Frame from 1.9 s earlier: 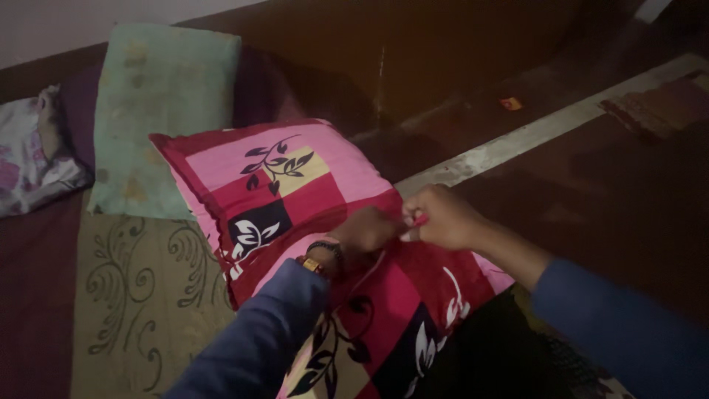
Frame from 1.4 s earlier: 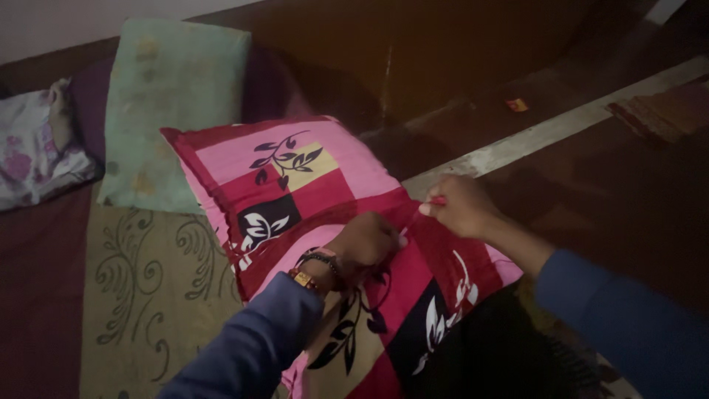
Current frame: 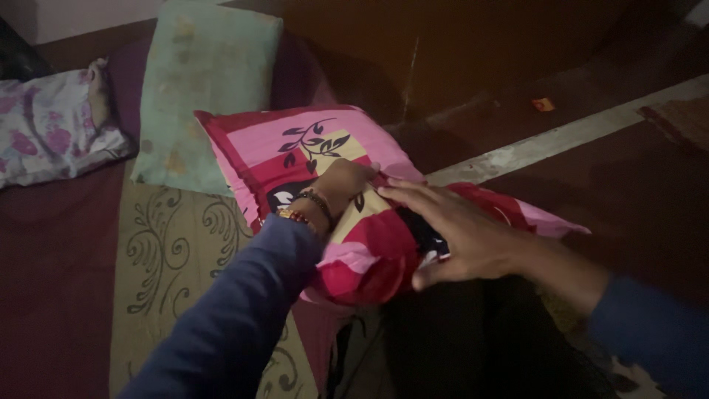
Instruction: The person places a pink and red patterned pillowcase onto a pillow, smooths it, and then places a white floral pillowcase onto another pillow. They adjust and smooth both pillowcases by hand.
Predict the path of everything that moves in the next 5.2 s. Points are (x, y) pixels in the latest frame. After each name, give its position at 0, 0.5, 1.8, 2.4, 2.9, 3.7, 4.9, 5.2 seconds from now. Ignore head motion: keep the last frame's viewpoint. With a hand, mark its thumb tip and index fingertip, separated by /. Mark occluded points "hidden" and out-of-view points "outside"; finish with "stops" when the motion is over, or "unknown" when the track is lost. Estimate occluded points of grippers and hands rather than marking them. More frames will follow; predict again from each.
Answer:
pink and red checked pillow: (354, 211) (359, 186) outside (373, 104) (353, 181) (340, 195) (300, 176) (308, 173)
left hand: (376, 167)/(371, 182) (351, 126)/(371, 128) outside outside (381, 61)/(347, 75) (333, 133)/(314, 126) (283, 112)/(262, 130) (298, 111)/(281, 131)
right hand: (413, 293)/(384, 193) (418, 199)/(400, 181) outside (379, 24)/(386, 51) (408, 89)/(407, 104) (405, 103)/(415, 111) (309, 138)/(314, 123) (329, 116)/(331, 99)

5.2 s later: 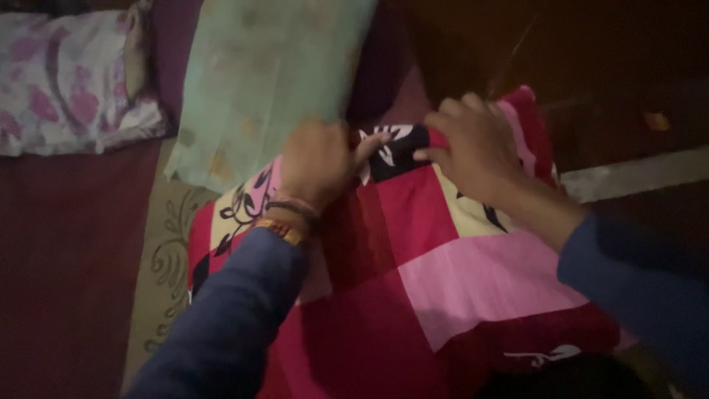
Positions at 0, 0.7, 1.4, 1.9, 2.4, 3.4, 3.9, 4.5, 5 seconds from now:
pink and red checked pillow: (393, 266) (384, 286) (361, 290) (361, 290) (368, 294) (357, 282) stops
left hand: (376, 142)/(343, 161) (341, 203)/(310, 157) (320, 203)/(270, 168) (307, 216)/(264, 185) (271, 223)/(208, 216) (259, 207)/(234, 182) (318, 222)/(259, 185) (364, 208)/(333, 168) (352, 209)/(332, 165)
right hand: (420, 155)/(426, 128) (351, 222)/(348, 172) (327, 183)/(337, 135) (309, 235)/(307, 178) (307, 237)/(310, 175) (304, 225)/(323, 165) (368, 243)/(360, 189) (412, 218)/(430, 160) (411, 237)/(418, 154)

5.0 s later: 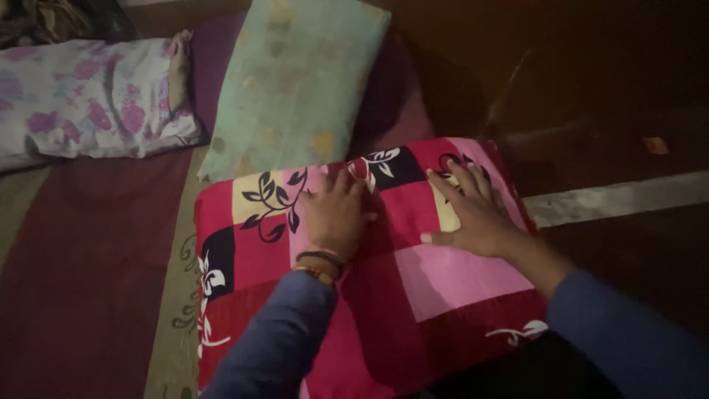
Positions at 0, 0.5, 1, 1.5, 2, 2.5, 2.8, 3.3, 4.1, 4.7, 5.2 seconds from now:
pink and red checked pillow: (377, 266) (377, 266) (379, 250) (359, 216) (333, 234) (346, 258) (340, 242) stops
stained light green pillow: (295, 91) (295, 91) (295, 91) (295, 91) (295, 91) (295, 91) (316, 88) (307, 94) (306, 67) (297, 54) (305, 42)
left hand: (373, 216)/(358, 178) (348, 238)/(324, 175) (334, 195)/(331, 197) (303, 146)/(295, 139) (262, 217)/(241, 202) (308, 188)/(306, 183) (278, 170)/(266, 185) (238, 111)/(190, 109) (285, 95)/(252, 31) (245, 126)/(230, 111) (185, 178)/(163, 151)
right hand: (425, 243)/(432, 172) (433, 257)/(418, 160) (421, 243)/(412, 167) (434, 178)/(413, 144) (403, 191)/(399, 182) (351, 198)/(366, 193) (348, 139)/(375, 107) (325, 119)/(382, 99) (314, 91)/(311, 87) (302, 120)/(293, 71) (259, 124)/(243, 71)

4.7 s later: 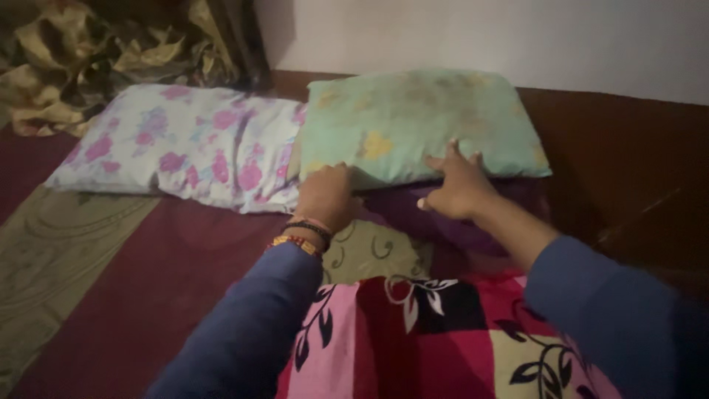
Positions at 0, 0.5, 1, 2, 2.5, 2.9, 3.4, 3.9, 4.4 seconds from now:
stained light green pillow: (421, 127) (431, 116) stops
white floral pillow: (188, 144) (188, 144) (188, 144) (204, 154) (209, 153) (200, 155) (198, 151) (194, 157) (215, 276)
left hand: (359, 200)/(349, 182) (283, 228)/(272, 197) (279, 225)/(266, 194) (283, 233)/(256, 192) (284, 237)/(245, 173) (272, 221)/(260, 182) (274, 214)/(275, 213) (260, 192)/(258, 197) (228, 236)/(238, 224)
right hand: (420, 208)/(423, 155) (373, 200)/(373, 144) (284, 204)/(265, 168) (263, 196)/(264, 193) (285, 204)/(286, 201) (276, 233)/(269, 204) (290, 228)/(279, 207) (290, 230)/(269, 192) (372, 287)/(322, 199)

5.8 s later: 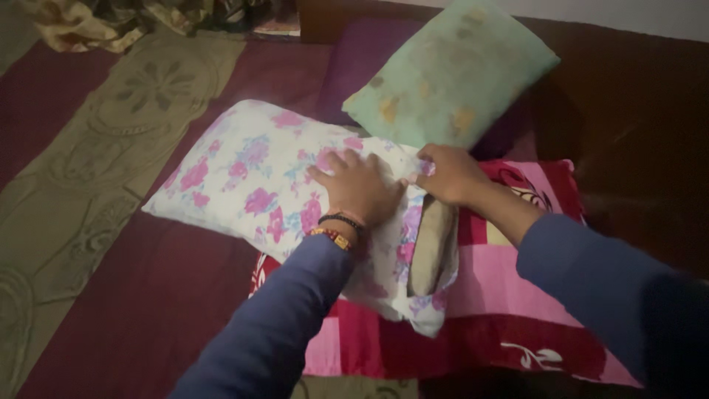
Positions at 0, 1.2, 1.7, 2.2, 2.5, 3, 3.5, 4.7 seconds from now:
white floral pillow: (310, 199) (332, 191) (386, 205) (384, 206) (381, 207) (373, 202) (372, 200) (361, 197)
left hand: (405, 182)/(368, 156) (456, 137)/(417, 83) (533, 217)/(511, 155) (505, 186)/(502, 179) (487, 149)/(472, 153) (500, 145)/(495, 148) (541, 190)/(552, 156) (483, 144)/(479, 144)
right hand: (416, 179)/(423, 155) (444, 81)/(455, 82) (538, 169)/(552, 166) (577, 195)/(577, 175) (561, 199)/(558, 194) (546, 220)/(549, 176) (552, 206)/(554, 200) (522, 201)/(542, 174)

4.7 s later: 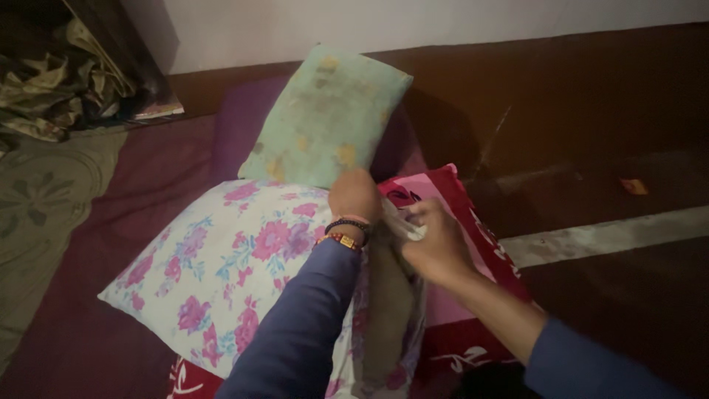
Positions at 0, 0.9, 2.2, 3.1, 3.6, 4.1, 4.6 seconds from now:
white floral pillow: (266, 277) (273, 268) (280, 278) (277, 287) (281, 274) (282, 274) (274, 283)
left hand: (370, 191)/(368, 191) (372, 206)/(366, 192) (358, 220)/(354, 182) (386, 220)/(377, 221) (415, 234)/(404, 234) (420, 233)/(418, 205) (421, 227)/(410, 198)
right hand: (406, 239)/(415, 210) (392, 242)/(382, 244) (360, 207)/(346, 212) (417, 290)/(419, 290) (453, 284)/(465, 278) (450, 257)/(447, 236) (435, 235)/(433, 228)

